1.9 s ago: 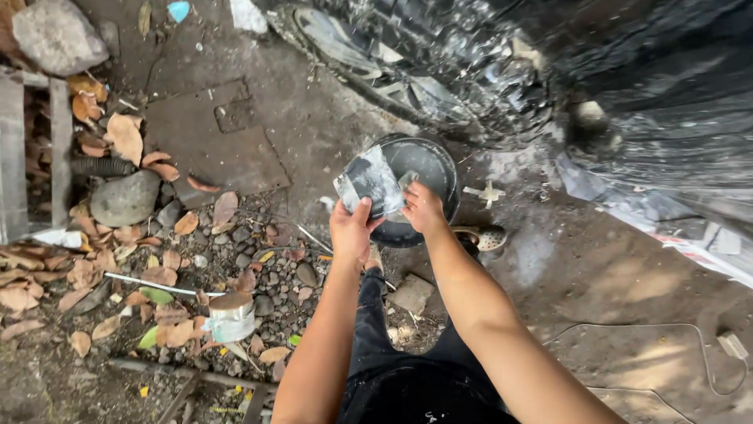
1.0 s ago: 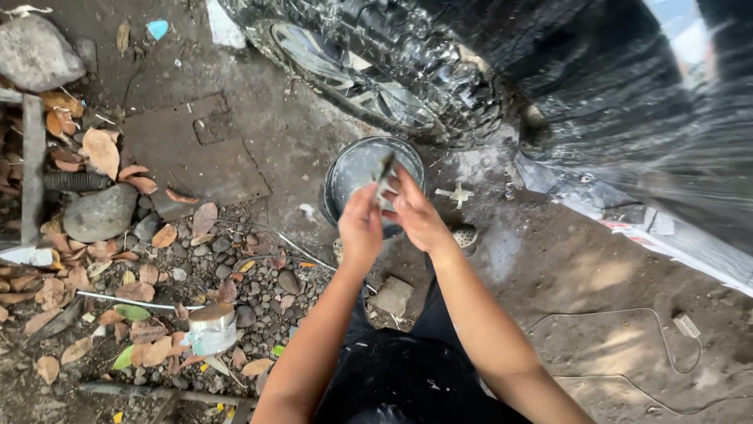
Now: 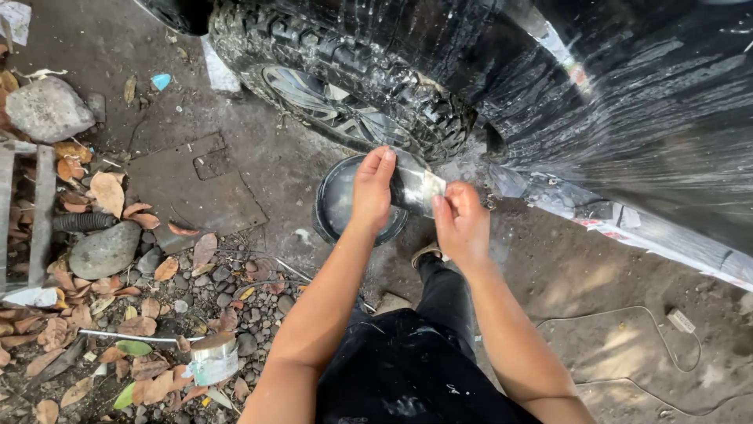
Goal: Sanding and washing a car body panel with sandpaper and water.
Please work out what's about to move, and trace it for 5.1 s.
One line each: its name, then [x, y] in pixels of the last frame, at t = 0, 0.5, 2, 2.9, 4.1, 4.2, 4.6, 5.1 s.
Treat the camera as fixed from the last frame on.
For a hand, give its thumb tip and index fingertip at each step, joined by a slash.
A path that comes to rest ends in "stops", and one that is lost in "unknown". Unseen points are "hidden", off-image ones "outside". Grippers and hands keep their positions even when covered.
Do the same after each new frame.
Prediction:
folded dark grey sandpaper: [415, 187] [416, 190] outside outside outside outside outside outside
left hand: [391, 153]/[398, 150] [390, 159]/[399, 156] [748, 46]/outside outside outside outside outside outside
right hand: [438, 197]/[445, 194] [440, 198]/[446, 194] outside outside outside outside outside outside

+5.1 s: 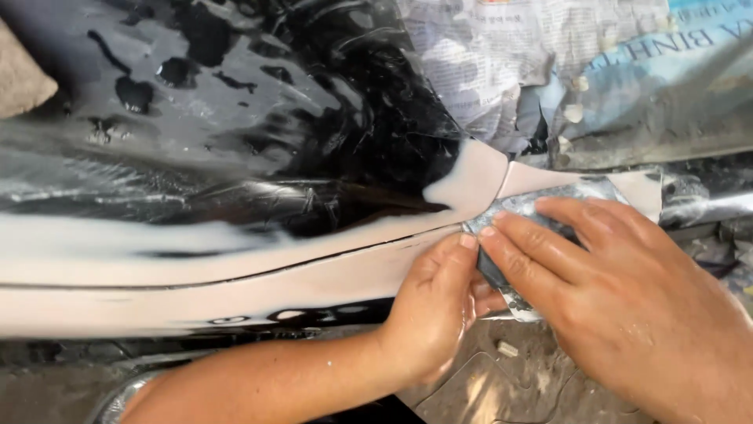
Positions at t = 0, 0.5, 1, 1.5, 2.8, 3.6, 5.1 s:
folded dark grey sandpaper: [549, 236] [544, 250] [552, 258] [547, 254] [552, 236] [560, 249] [544, 240]
left hand: [471, 248]/[506, 254] [468, 252]/[503, 256] [465, 260]/[501, 268] [466, 257]/[498, 267] [482, 258]/[520, 259] [470, 255]/[507, 264] [471, 255]/[513, 261]
right hand: [559, 305]/[501, 237] [572, 305]/[492, 242] [572, 301]/[495, 248] [564, 288]/[488, 237] [581, 282]/[503, 233] [577, 291]/[496, 239] [569, 291]/[494, 238]

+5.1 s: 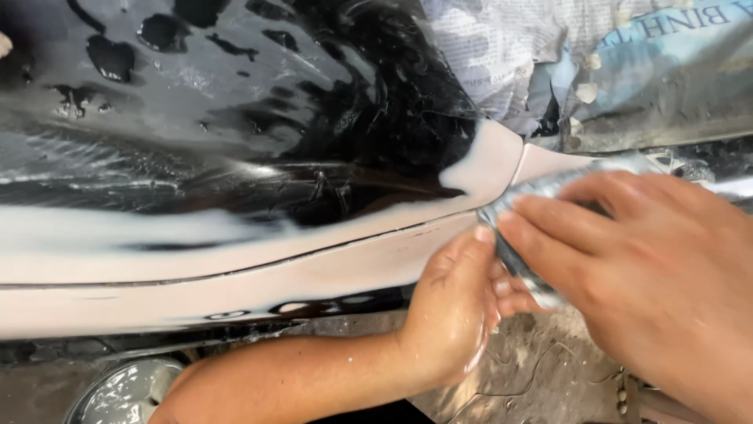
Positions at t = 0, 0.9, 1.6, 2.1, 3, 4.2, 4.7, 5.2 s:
folded dark grey sandpaper: [568, 221] [564, 224] [570, 230] [612, 231] [581, 189] [593, 195] [610, 174] [597, 123]
left hand: [488, 234]/[531, 243] [489, 237]/[531, 244] [489, 235]/[532, 244] [523, 243]/[556, 267] [536, 232]/[534, 208] [526, 257]/[558, 205] [602, 202]/[572, 203] [617, 170]/[578, 180]
right hand: [589, 276]/[516, 216] [589, 279]/[511, 219] [573, 273]/[506, 215] [640, 286]/[554, 220] [623, 204]/[612, 201] [582, 181]/[561, 172] unknown

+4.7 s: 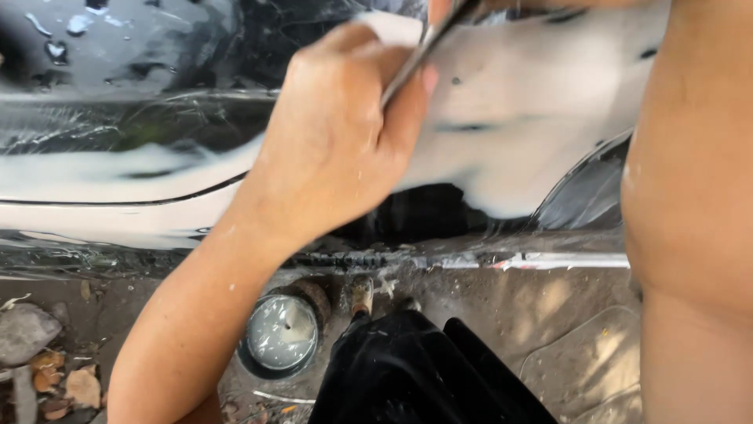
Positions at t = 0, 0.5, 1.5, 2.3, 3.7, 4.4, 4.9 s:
folded dark grey sandpaper: [433, 42] outside outside [518, 100] [500, 111] [533, 154] [527, 126]
left hand: [430, 75]/[417, 87] [455, 36]/[428, 62] outside/[696, 32] [358, 228]/[362, 125] [322, 262]/[338, 191] [318, 265]/[327, 209] [346, 282]/[353, 244]

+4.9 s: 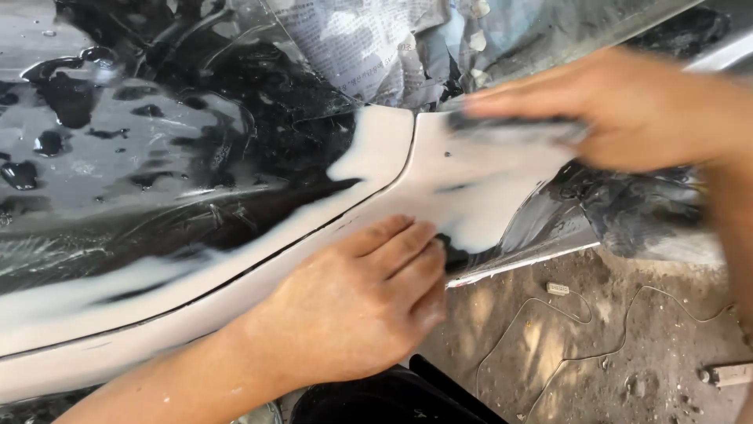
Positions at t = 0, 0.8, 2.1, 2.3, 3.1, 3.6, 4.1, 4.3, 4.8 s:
folded dark grey sandpaper: [518, 127] [472, 147] [576, 287] [675, 283] [539, 117] [528, 117] [520, 113] [560, 111] [532, 136]
left hand: [429, 311]/[423, 273] [404, 309]/[405, 275] [491, 192]/[482, 98] [434, 218]/[411, 126] [472, 297]/[466, 245] [482, 294]/[475, 248] [499, 298]/[494, 251] [503, 295]/[495, 251] [509, 310]/[502, 263]
right hand: [566, 125]/[470, 97] [569, 150]/[451, 115] [572, 304]/[554, 261] [670, 253]/[631, 228] [621, 98]/[502, 87] [607, 105]/[490, 91] [612, 99]/[483, 88] [603, 131]/[505, 73] [613, 133]/[508, 81]

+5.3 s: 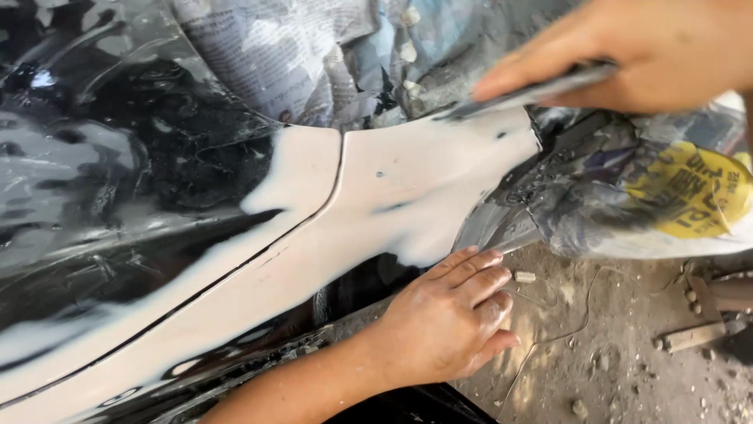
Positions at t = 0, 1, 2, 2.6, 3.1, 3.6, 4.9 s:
folded dark grey sandpaper: [529, 93] [500, 95] [400, 112] [423, 149] [511, 128] [615, 153] [376, 280]
left hand: [508, 347]/[498, 300] [488, 339]/[475, 293] [470, 300]/[451, 248] [378, 249]/[339, 203] [309, 139]/[258, 73] [492, 111]/[442, 42] [336, 304]/[365, 266]
right hand: [558, 102]/[486, 85] [493, 124]/[425, 110] [440, 123]/[407, 119] [492, 129]/[374, 128] [555, 140]/[464, 102] [613, 187]/[604, 135] [385, 266]/[321, 257]

